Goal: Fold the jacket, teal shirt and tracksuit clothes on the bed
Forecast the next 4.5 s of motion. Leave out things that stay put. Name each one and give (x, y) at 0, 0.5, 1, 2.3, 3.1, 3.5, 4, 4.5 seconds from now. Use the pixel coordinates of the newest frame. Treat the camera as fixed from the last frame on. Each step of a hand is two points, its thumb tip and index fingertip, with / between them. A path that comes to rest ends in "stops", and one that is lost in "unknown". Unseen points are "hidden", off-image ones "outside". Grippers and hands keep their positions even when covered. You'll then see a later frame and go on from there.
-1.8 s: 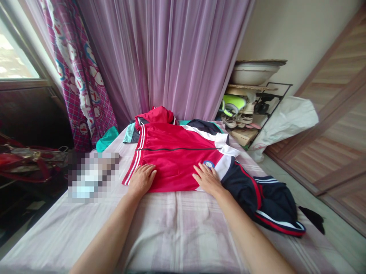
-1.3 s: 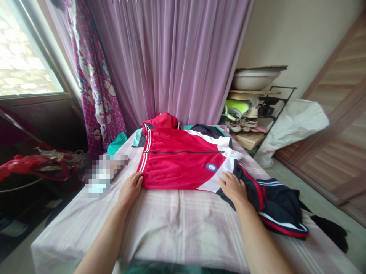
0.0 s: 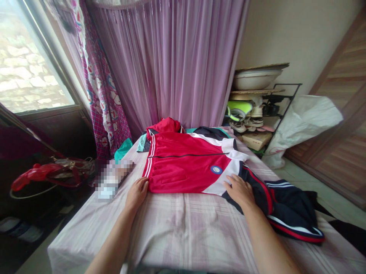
right hand: (226, 181)/(225, 177) (226, 181)/(225, 177) (226, 182)/(225, 178) (227, 182)/(225, 178) (250, 175)/(254, 177) (247, 172)/(251, 176) (249, 172)/(252, 174) (257, 171)/(258, 173)

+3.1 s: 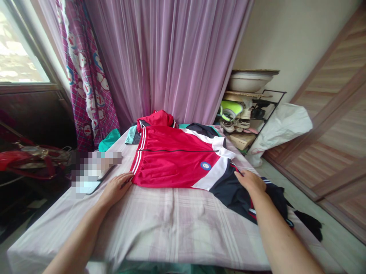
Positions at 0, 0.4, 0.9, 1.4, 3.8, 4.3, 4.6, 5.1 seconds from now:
left hand: (133, 181)/(135, 176) (133, 181)/(135, 177) (133, 181)/(135, 176) (133, 181)/(135, 176) (131, 163)/(127, 157) (157, 168)/(157, 165) stops
right hand: (236, 172)/(239, 173) (234, 169)/(236, 172) (235, 169)/(237, 171) (242, 169)/(242, 170) (223, 174)/(216, 173) (245, 180)/(246, 179) (232, 131)/(230, 134) (231, 160)/(233, 162)

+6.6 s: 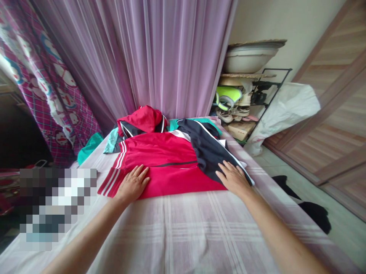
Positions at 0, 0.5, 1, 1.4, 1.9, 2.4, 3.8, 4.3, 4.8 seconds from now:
left hand: (149, 177)/(149, 168) (161, 184)/(162, 173) (151, 184)/(151, 172) (151, 184)/(151, 172) (151, 186)/(151, 173) (150, 188)/(151, 174) (147, 184)/(146, 172) (136, 180)/(133, 170) (131, 185)/(131, 172)
right hand: (216, 170)/(216, 162) (195, 189)/(189, 176) (226, 153)/(230, 151) (228, 153)/(229, 146) (199, 134)/(204, 130) (213, 131)/(215, 127) (212, 174)/(211, 166) (199, 179)/(196, 167) (233, 188)/(225, 179)

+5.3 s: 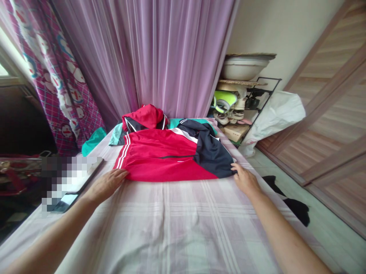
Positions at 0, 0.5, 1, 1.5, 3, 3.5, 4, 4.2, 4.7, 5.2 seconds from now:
left hand: (122, 178)/(129, 174) (118, 187)/(123, 184) (123, 189)/(125, 183) (124, 189)/(125, 183) (142, 170)/(144, 167) (140, 164)/(135, 166) (141, 165)/(134, 167) (133, 167)/(126, 167) (132, 162)/(129, 158) (161, 177)/(161, 166)
right hand: (238, 174)/(229, 165) (250, 183)/(244, 182) (242, 184)/(243, 183) (242, 181)/(240, 178) (218, 175)/(215, 168) (219, 174)/(216, 168) (188, 179)/(182, 170) stops

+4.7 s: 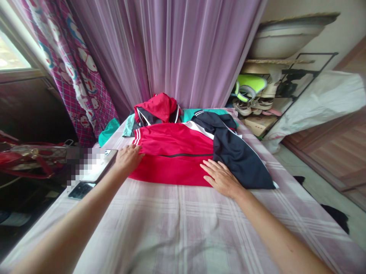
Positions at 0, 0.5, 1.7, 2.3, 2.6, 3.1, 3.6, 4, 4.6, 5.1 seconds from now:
left hand: (145, 154)/(142, 150) (175, 171)/(174, 160) (153, 167)/(150, 156) (153, 167)/(150, 155) (152, 166)/(151, 153) (187, 152)/(188, 153) (160, 136)/(161, 140) (144, 148)/(148, 148) (147, 166)/(152, 164) (160, 162)/(157, 153)
right hand: (205, 175)/(198, 165) (206, 176)/(199, 165) (245, 162)/(239, 160) (235, 130)/(234, 131) (210, 161)/(205, 162) (237, 175)/(224, 168) (256, 176)/(248, 171) (260, 180)/(255, 178) (226, 163)/(216, 156) (174, 159)/(176, 151)

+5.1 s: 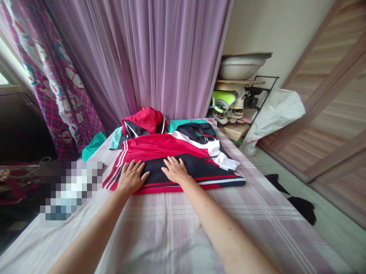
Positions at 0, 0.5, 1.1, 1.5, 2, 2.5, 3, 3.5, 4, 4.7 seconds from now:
red, white and navy track jacket: (176, 163) (176, 163) (176, 163) (176, 163) (176, 163) (176, 163) (176, 163) (176, 163) (179, 166) (179, 170)
left hand: (148, 172)/(145, 163) (149, 172)/(147, 163) (149, 173)/(146, 163) (165, 168)/(161, 160) (144, 173)/(142, 163) (142, 173)/(140, 163) (139, 173)/(139, 165) (122, 182)/(122, 173) (113, 185)/(108, 188) (105, 190)/(96, 184)
right hand: (161, 168)/(164, 160) (216, 174)/(210, 167) (162, 168)/(160, 160) (189, 165)/(188, 159) (190, 165)/(188, 159) (158, 179)/(159, 170) (220, 176)/(215, 168) (226, 175)/(223, 170) (231, 175)/(238, 171) (236, 181)/(237, 181)

